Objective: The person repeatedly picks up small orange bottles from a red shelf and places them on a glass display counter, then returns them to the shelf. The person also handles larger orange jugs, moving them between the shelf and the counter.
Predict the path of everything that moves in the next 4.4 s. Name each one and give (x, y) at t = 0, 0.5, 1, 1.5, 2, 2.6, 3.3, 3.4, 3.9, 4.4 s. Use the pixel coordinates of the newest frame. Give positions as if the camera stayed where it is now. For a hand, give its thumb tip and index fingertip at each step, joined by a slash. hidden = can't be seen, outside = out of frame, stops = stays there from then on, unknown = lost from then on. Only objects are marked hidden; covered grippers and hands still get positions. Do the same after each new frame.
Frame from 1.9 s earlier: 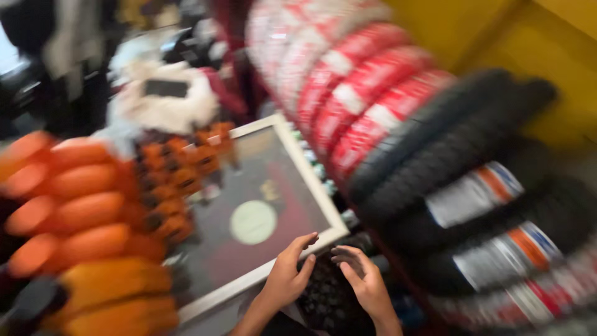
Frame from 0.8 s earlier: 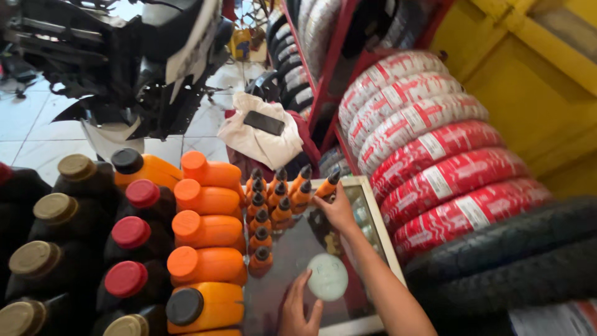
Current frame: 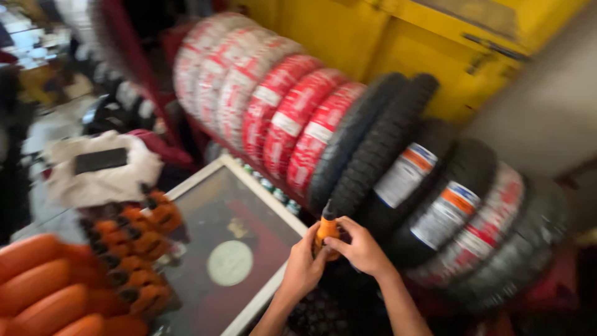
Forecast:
small orange bottle with black nozzle: (326, 230) (468, 305) outside outside outside outside outside outside outside outside
left hand: (329, 246)/(323, 222) (466, 316)/(473, 293) outside outside outside outside outside outside outside outside
right hand: (325, 242)/(327, 230) (463, 310)/(475, 295) outside outside outside outside outside outside outside outside

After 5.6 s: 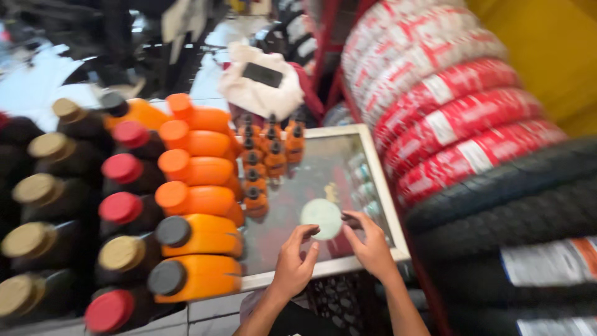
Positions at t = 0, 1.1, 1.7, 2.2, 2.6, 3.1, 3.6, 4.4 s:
small orange bottle with black nozzle: (255, 201) (344, 230) outside outside outside outside outside outside
left hand: (316, 244)/(315, 228) (334, 249)/(326, 220) outside outside outside outside outside outside
right hand: (345, 228)/(346, 213) (342, 244)/(348, 223) outside outside outside outside outside outside

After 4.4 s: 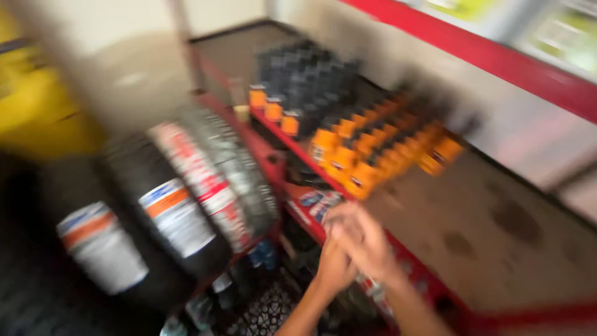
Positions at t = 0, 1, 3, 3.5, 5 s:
small orange bottle with black nozzle: outside outside (357, 244) (432, 196) (432, 158)
left hand: (360, 248)/(361, 230) outside (352, 248)/(352, 230) (400, 208)/(403, 169) (397, 214)/(398, 182)
right hand: (337, 229)/(331, 219) outside (352, 252)/(355, 239) (416, 202)/(429, 193) (424, 170)/(451, 166)

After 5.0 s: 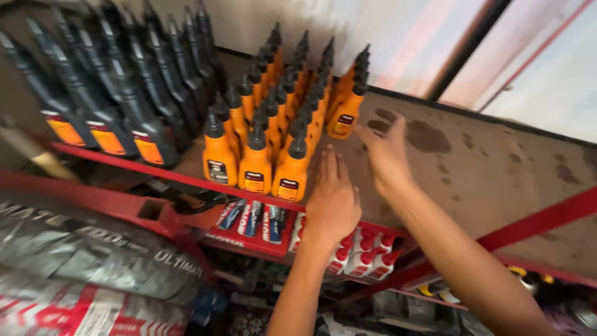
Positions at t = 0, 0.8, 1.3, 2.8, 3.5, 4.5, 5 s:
small orange bottle with black nozzle: hidden hidden hidden outside (342, 198) (343, 121) (341, 120)
left hand: (356, 190)/(338, 155) outside unknown
right hand: (359, 129)/(379, 112) outside outside outside (344, 214)/(331, 186) (339, 131)/(350, 115) (338, 140)/(356, 120)

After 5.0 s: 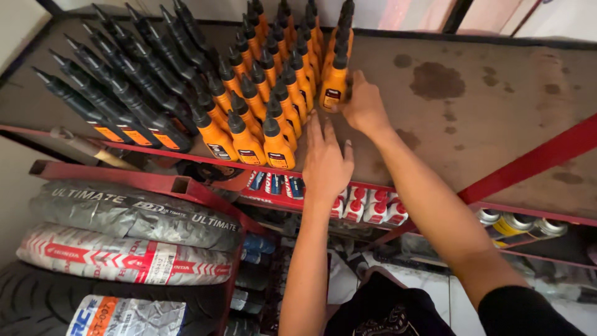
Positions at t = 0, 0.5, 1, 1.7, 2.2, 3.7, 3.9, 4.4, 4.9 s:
small orange bottle with black nozzle: outside outside outside outside outside (264, 279) (318, 192) (333, 103) (326, 100)
left hand: (348, 143)/(326, 118) (355, 153)/(344, 125) (290, 326)/(279, 314) outside outside (283, 273)/(259, 265) (328, 210)/(296, 188) (337, 150)/(316, 116) (340, 150)/(322, 118)
right hand: (333, 105)/(350, 81) (330, 164)/(332, 144) (282, 307)/(268, 307) outside outside (282, 266)/(266, 246) (324, 193)/(320, 172) (330, 117)/(336, 95) (324, 113)/(336, 97)

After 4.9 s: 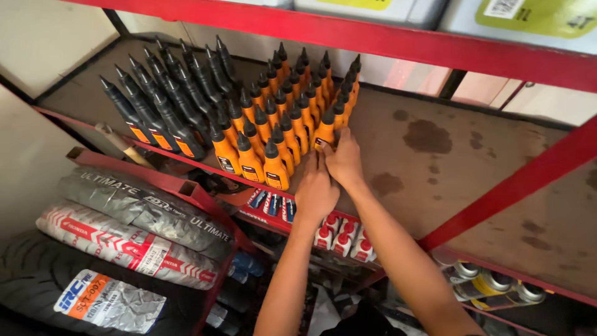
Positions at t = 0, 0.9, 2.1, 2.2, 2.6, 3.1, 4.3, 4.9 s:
small orange bottle with black nozzle: hidden hidden outside outside outside outside (335, 154) (324, 140)
left hand: (331, 177)/(320, 147) outside/(241, 335) outside outside outside outside (331, 189)/(316, 159) (326, 162)/(310, 139)
right hand: (324, 143)/(337, 132) (222, 307)/(218, 301) outside outside outside outside (330, 167)/(339, 155) (332, 156)/(336, 148)

